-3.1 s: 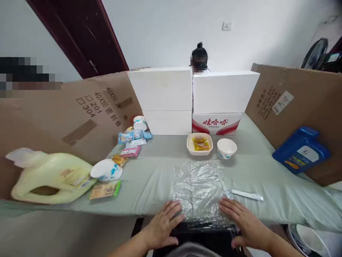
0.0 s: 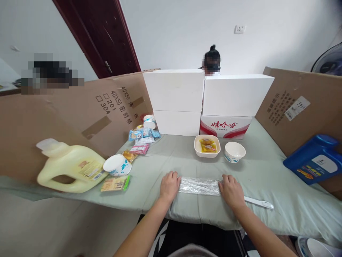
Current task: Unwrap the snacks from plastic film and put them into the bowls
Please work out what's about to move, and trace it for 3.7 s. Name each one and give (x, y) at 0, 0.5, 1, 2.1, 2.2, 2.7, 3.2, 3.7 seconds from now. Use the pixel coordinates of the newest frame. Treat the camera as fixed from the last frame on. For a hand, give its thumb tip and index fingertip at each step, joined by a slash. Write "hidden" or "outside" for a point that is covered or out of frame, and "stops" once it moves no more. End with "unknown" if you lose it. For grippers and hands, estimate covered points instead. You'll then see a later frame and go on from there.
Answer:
clear plastic film: (199, 186) (201, 188) (206, 195) (207, 186) (205, 184) (206, 188) (201, 182) (201, 180)
left hand: (179, 177)/(178, 176) (186, 186)/(180, 173) (220, 218)/(222, 209) (206, 178)/(204, 177) (206, 178)/(204, 176) (206, 185)/(209, 181) (199, 178)/(202, 168) (200, 178)/(200, 178)
right hand: (221, 181)/(222, 179) (221, 189)/(220, 180) (224, 209)/(219, 200) (212, 191)/(214, 187) (205, 200)/(204, 189) (207, 206)/(202, 198) (203, 177)/(203, 178) (203, 173)/(203, 173)

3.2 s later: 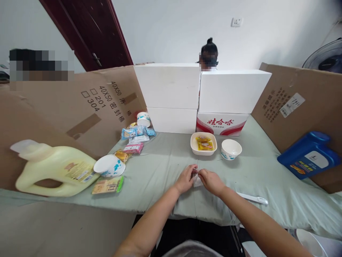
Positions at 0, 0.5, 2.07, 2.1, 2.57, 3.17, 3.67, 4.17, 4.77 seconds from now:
clear plastic film: (134, 148) (134, 148) (134, 148) (134, 148) (149, 151) (171, 155) (205, 184) (204, 183) (209, 184)
pink snack packet: (134, 148) (134, 148) (134, 148) (134, 148) (149, 151) (171, 155) (205, 184) stops
white utility knife: (252, 198) (252, 198) (252, 198) (252, 198) (252, 198) (252, 198) (252, 198) (247, 196) (239, 189)
white paper bowl with blue pattern: (231, 149) (231, 149) (233, 149) (234, 149) (254, 155) stops
left hand: (195, 177)/(199, 167) (196, 177)/(197, 177) (192, 174)/(195, 174) (192, 175)/(195, 174) (147, 147)/(142, 142) (166, 151)/(168, 152) (198, 187)/(200, 176) (198, 193)/(202, 184) (195, 188)/(195, 184)
right hand: (200, 175)/(199, 176) (199, 172)/(199, 172) (227, 154)/(230, 157) (228, 156)/(231, 158) unknown

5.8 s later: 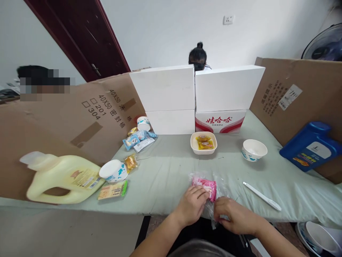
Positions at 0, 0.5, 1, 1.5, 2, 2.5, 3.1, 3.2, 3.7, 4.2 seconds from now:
clear plastic film: (210, 196) (204, 192) (205, 197) (197, 192) (197, 192) (200, 195) (203, 192) (204, 199) (203, 183) (205, 180)
pink snack packet: (205, 188) (200, 191) (205, 193) (196, 154) (194, 139) stops
left hand: (203, 201)/(209, 195) (188, 206)/(187, 182) (204, 197)/(203, 180) (197, 154)/(193, 148) (199, 136)/(192, 132) (186, 180)/(187, 168) (176, 221)/(183, 222) (177, 214)/(182, 217) (181, 173)/(182, 168) (191, 174)/(192, 171)
right hand: (223, 218)/(216, 221) (216, 192)/(220, 172) (218, 184)/(211, 176) (218, 184)/(211, 176) (217, 184)/(211, 176) (218, 180)/(216, 170) (234, 230)/(223, 228) (233, 224)/(226, 227) (225, 171)/(225, 168) (219, 172)/(218, 167)

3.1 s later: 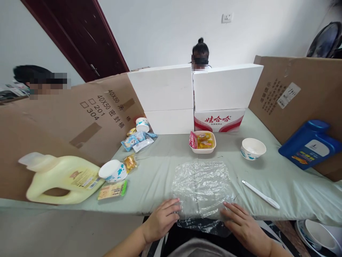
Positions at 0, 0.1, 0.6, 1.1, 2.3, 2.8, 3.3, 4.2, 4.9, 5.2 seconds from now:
clear plastic film: (202, 191) (202, 197) (202, 181) (204, 179) (205, 181) (199, 183) (199, 182) (197, 184) (212, 191) (208, 188)
left hand: (175, 219)/(182, 220) (176, 212)/(180, 215) (180, 172)/(181, 167) (189, 173)/(191, 170) (179, 193)/(182, 194) (175, 178)/(177, 177) (190, 181)/(191, 172) (219, 210)/(216, 189) (210, 189)/(210, 193) (206, 178)/(206, 179)
right hand: (232, 228)/(222, 225) (231, 222)/(225, 224) (224, 170)/(224, 166) (217, 171)/(216, 165) (233, 196)/(229, 194) (222, 178)/(220, 176) (209, 183)/(205, 174) (225, 186)/(223, 187) (218, 203)/(211, 199) (219, 199)/(212, 198)

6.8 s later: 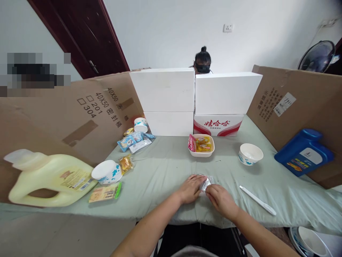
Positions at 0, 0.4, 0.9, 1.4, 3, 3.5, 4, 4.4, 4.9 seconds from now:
clear plastic film: hidden hidden hidden (140, 146) hidden (154, 145) (168, 152) (202, 191) (202, 190)
white snack packet: (141, 146) (141, 146) (141, 146) (141, 146) (141, 143) (154, 145) (168, 152) (202, 191) (201, 190)
white utility knife: (258, 200) (258, 200) (258, 200) (258, 200) hidden hidden (246, 192) (249, 196) (250, 197)
left hand: (203, 192)/(209, 179) (197, 189)/(205, 174) (202, 189)/(205, 180) (202, 189)/(206, 188) (147, 146)/(145, 141) (155, 149)/(152, 146) (169, 155)/(171, 151) (205, 208)/(210, 196) (201, 209)/(206, 201)
right hand: (208, 193)/(205, 194) (206, 175)/(205, 176) (210, 181)/(207, 174) (201, 199)/(203, 178) unknown

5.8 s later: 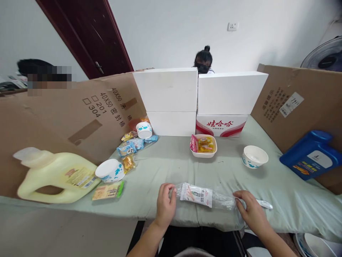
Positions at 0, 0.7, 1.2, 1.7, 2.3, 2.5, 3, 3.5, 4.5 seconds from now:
clear plastic film: (206, 198) (201, 208) (203, 207) (199, 204) (195, 200) (195, 200) (195, 200) (195, 200) (201, 199)
white snack packet: (196, 195) (197, 195) (203, 194) (200, 188) (198, 172) (212, 140) (218, 142) (210, 147) (207, 148)
left hand: (174, 190)/(175, 189) (192, 223)/(192, 226) (202, 204)/(205, 187) (194, 194)/(200, 185) (193, 173)/(197, 169) (207, 145)/(210, 139) (213, 147)/(217, 139) (208, 153)/(209, 143) (192, 199)/(191, 178)
right hand: (238, 199)/(234, 196) (221, 232)/(221, 237) (211, 205)/(214, 185) (211, 205)/(213, 185) (210, 206)/(212, 186) (210, 206)/(212, 186) (211, 205)/(212, 186) (211, 205)/(213, 186) (208, 197)/(213, 176)

